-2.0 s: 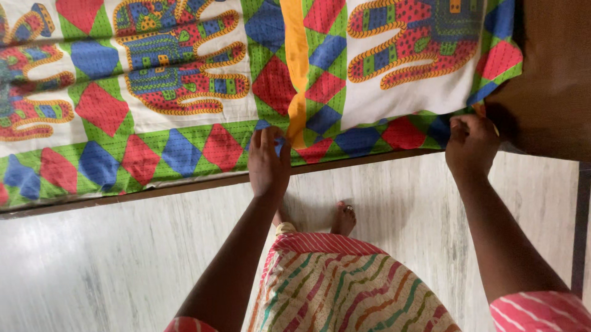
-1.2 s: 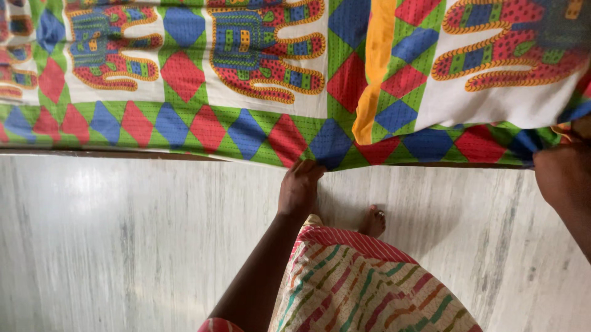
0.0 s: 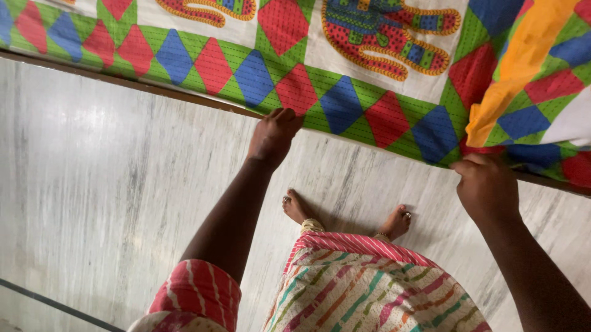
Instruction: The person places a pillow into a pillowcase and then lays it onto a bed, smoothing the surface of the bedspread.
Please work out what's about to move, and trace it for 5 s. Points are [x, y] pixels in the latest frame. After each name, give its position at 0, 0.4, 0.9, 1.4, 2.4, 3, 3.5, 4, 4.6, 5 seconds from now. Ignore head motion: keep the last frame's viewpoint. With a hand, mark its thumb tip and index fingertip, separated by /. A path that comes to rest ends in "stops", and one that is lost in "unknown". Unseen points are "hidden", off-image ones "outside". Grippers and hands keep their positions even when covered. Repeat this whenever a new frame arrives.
elephant-print bedspread: [305, 65] [272, 58] [268, 48] [232, 26] outside outside outside outside outside outside
left hand: [294, 128]/[296, 126] [286, 133]/[287, 125] [254, 113]/[245, 99] [256, 111]/[244, 100] [164, 73]/[169, 70] [159, 77]/[163, 77] [147, 88]/[157, 86] [77, 63]/[83, 53] [64, 69]/[63, 72] [27, 60]/[30, 50]
right hand: [463, 173]/[452, 165] [355, 113]/[352, 83] [345, 80]/[325, 46] [347, 107]/[325, 52] [337, 107]/[319, 50] [217, 73]/[215, 60] [230, 85]/[227, 88] [156, 76]/[163, 70] [142, 102]/[146, 94] [100, 55]/[90, 44]

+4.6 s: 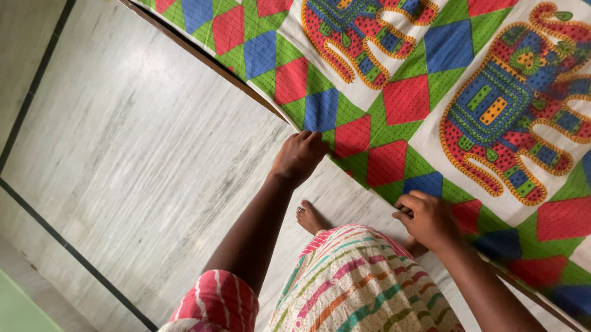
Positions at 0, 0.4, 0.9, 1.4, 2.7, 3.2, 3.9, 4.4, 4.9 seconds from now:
elephant-print bedspread: [425, 111] [420, 109] [413, 96] [388, 70] [314, 10] outside outside outside outside
left hand: [325, 150]/[321, 151] [295, 127]/[301, 119] [280, 108]/[282, 109] [268, 112]/[274, 105] [227, 75]/[226, 78] [199, 59]/[209, 48] [171, 15]/[169, 13] [153, 28]/[149, 6] [131, 15]/outside
right hand: [393, 216]/[401, 210] [381, 162]/[380, 151] [372, 128]/[370, 104] [372, 115]/[369, 102] [285, 88]/[299, 75] [251, 92]/[243, 88] [243, 91]/[240, 87] [238, 94]/[238, 91] [201, 15]/outside

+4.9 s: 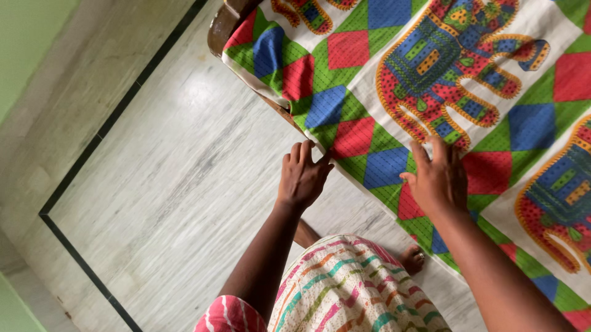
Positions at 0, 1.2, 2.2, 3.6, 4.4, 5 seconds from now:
elephant-print bedspread: [443, 124] [399, 64] [424, 26] [412, 15] [392, 30] [411, 28]
left hand: [331, 168]/[333, 152] [265, 88]/[263, 91] [231, 69]/[241, 75] [219, 66]/[219, 71] outside outside
right hand: [407, 176]/[414, 143] [404, 145]/[392, 108] [402, 165]/[397, 111] [271, 41]/[276, 63] [281, 60]/[281, 72] [270, 45]/[269, 57]

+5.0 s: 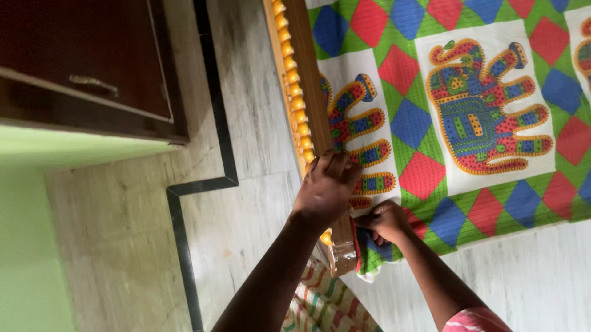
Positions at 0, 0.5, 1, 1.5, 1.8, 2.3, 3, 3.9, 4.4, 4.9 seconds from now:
elephant-print bedspread: [457, 124] [450, 122] [439, 137] [429, 109] [437, 89] [422, 84] [416, 72] [397, 49] [404, 45] [413, 6]
left hand: [349, 184]/[354, 171] [342, 156]/[338, 156] [332, 156]/[333, 154] [344, 155]/[339, 158] [345, 92]/[345, 92] [335, 21]/[338, 25] [323, 16]/[322, 22] outside outside outside
right hand: [355, 221]/[365, 228] [357, 222]/[367, 230] [358, 221]/[368, 233] [354, 179]/[361, 169] [348, 156]/[371, 132] [350, 148]/[355, 140] [343, 152]/[344, 151] [328, 88]/[343, 96] [334, 89]/[342, 97] [335, 87]/[337, 93]

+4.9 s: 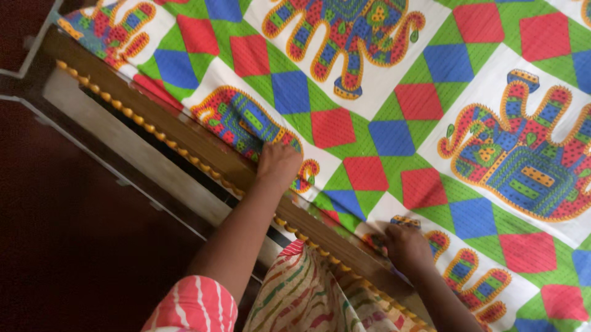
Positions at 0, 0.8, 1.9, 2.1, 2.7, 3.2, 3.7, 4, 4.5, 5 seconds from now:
elephant-print bedspread: [388, 124] [360, 92] [303, 79] [303, 83] [290, 65] [277, 38] [273, 33] [279, 26] [290, 31] [295, 34]
left hand: [289, 160]/[288, 164] [301, 144]/[293, 150] [184, 70]/[189, 69] [184, 71]/[185, 71] [185, 68]/[188, 73] [161, 28]/[172, 28] [125, 12]/[137, 6] [112, 20]/[117, 23] [108, 33]/[90, 24] [114, 25]/[106, 24]
right hand: [384, 237]/[388, 237] [323, 198]/[326, 181] [273, 143]/[275, 135] [274, 146]/[274, 146] [234, 117]/[252, 118] [215, 110]/[229, 125] [221, 116]/[234, 128] [221, 117]/[235, 128] [220, 116]/[233, 126] [218, 112]/[232, 123]

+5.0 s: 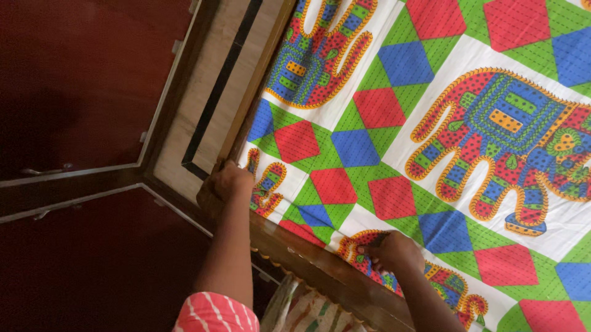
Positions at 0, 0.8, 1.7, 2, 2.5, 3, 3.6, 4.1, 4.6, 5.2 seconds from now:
elephant-print bedspread: [434, 157] [411, 145] [377, 128] [381, 134] [374, 146] [370, 148] [373, 156] [371, 156] [381, 157] [390, 140]
left hand: [244, 170]/[234, 166] [234, 169]/[222, 165] [225, 157]/[229, 159] [232, 154]/[235, 157] [226, 178]/[233, 171] [229, 173]/[230, 174] [228, 188]/[230, 175] [233, 164]/[241, 161] [250, 178]/[254, 176] [244, 188]/[247, 182]
right hand: [358, 250]/[375, 262] [335, 238]/[350, 243] [272, 202]/[285, 209] [282, 200]/[297, 200] [270, 208]/[282, 208] [257, 209]/[270, 200] [268, 200]/[277, 196] [265, 202]/[273, 197] [269, 214]/[267, 210] [275, 155]/[279, 146]

